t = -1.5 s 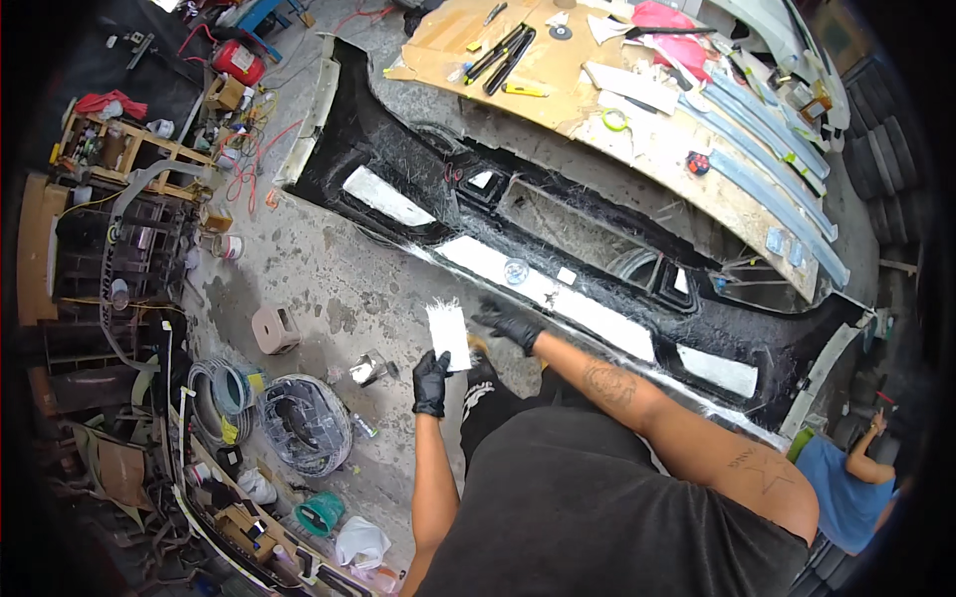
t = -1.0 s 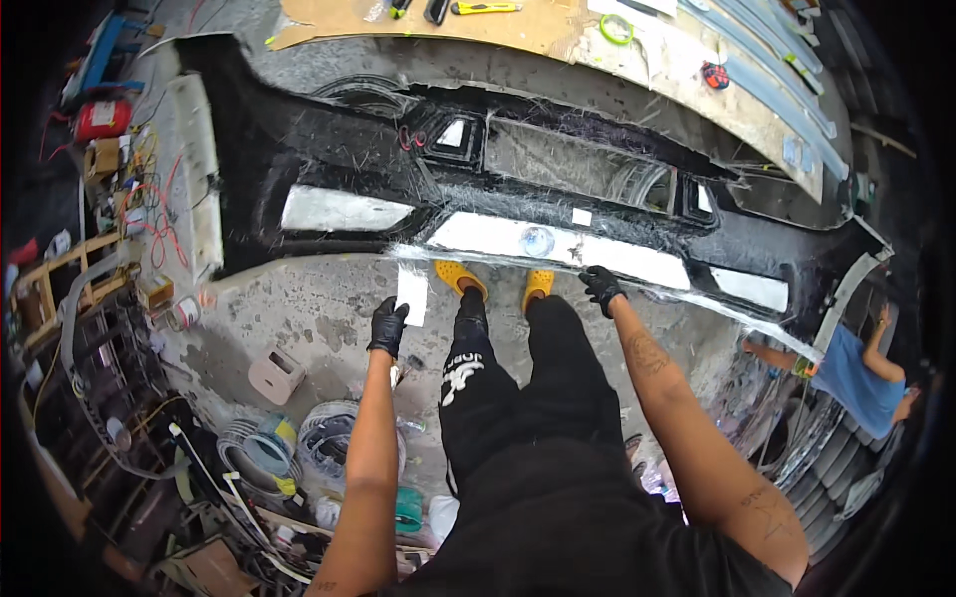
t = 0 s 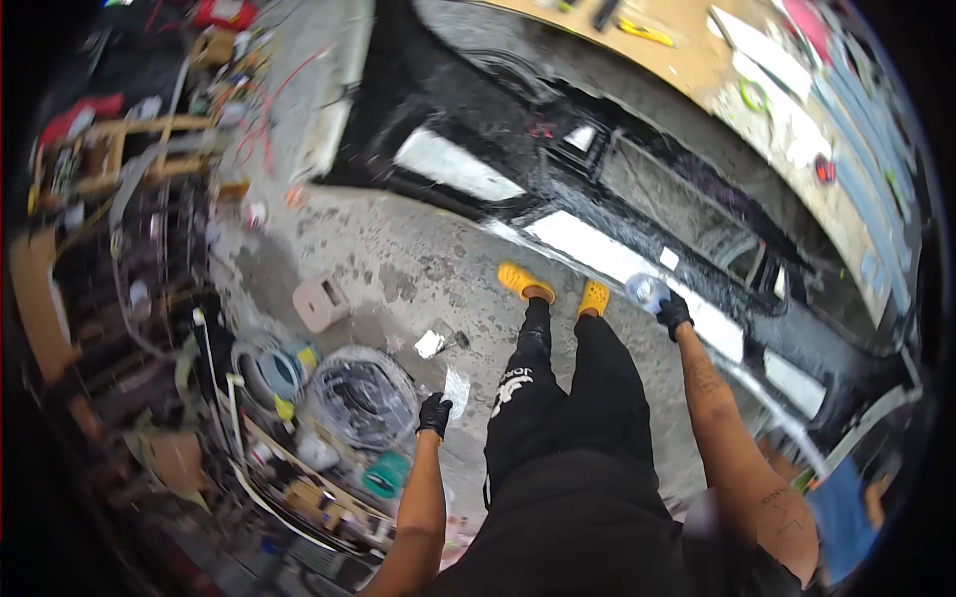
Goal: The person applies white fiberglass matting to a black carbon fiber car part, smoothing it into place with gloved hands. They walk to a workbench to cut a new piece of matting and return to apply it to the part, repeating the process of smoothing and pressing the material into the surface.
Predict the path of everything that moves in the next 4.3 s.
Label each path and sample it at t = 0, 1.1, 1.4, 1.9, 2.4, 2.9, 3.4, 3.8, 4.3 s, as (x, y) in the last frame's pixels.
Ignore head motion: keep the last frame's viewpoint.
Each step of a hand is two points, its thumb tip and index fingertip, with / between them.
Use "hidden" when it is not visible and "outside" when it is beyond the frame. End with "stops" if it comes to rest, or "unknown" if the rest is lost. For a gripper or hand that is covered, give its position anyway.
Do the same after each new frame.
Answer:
white fiberglass mat piece: (456, 393) (398, 424) (363, 314) (474, 268) (475, 265) (464, 265) (389, 286) (320, 266) (319, 110)
clear plastic resin cup: (645, 291) (529, 272) (572, 311) (510, 410) (511, 406) (542, 395) (574, 350) (559, 324) (422, 405)
left hand: (451, 399)/(442, 391) (399, 434)/(377, 412) (348, 328)/(353, 296) (459, 268)/(464, 234) (456, 266)/(462, 236) (445, 267)/(442, 235) (373, 287)/(385, 267) (301, 263)/(316, 241) (296, 117)/(308, 94)
right hand: (660, 300)/(658, 288) (555, 266)/(551, 258) (594, 329)/(595, 318) (519, 442)/(526, 436) (516, 437)/(524, 429) (551, 426)/(558, 415) (590, 373)/(591, 362) (576, 343)/(582, 331) (434, 418)/(440, 411)

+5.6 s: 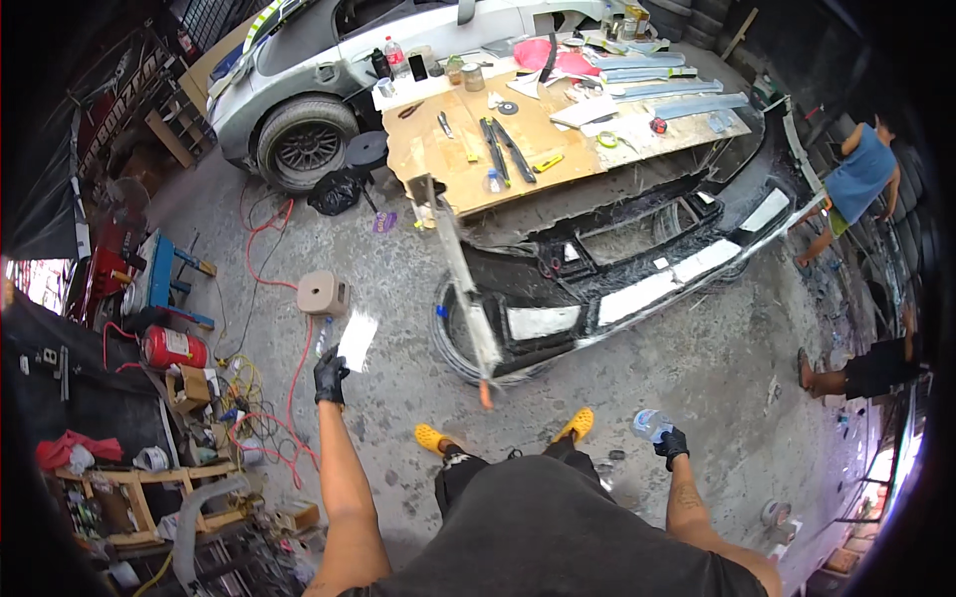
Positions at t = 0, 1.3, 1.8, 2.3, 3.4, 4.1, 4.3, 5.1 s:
white fiberglass mat piece: (357, 340) (375, 207) (425, 192) hidden (423, 187) (423, 187) (423, 187) hidden
clear plastic resin cup: (651, 427) (462, 458) (371, 390) (405, 243) (454, 190) (454, 190) (454, 190) hidden
cut clear bottle top with blue cap: (493, 181) (493, 181) (493, 181) (484, 171) (342, 185) (264, 154) (245, 167) (214, 162)
left hand: (332, 365)/(329, 352) (356, 210)/(363, 206) (412, 186)/(417, 176) (483, 184)/(491, 179) (331, 184)/(338, 188) (262, 167)/(268, 164) (244, 176)/(249, 172) (247, 299)/(257, 295)
right hand: (652, 436)/(648, 429) (461, 480)/(460, 477) (363, 416)/(367, 420) (401, 265)/(405, 272) (375, 236)/(380, 244) (274, 158)/(281, 158) (259, 171)/(260, 167) (222, 166)/(225, 166)

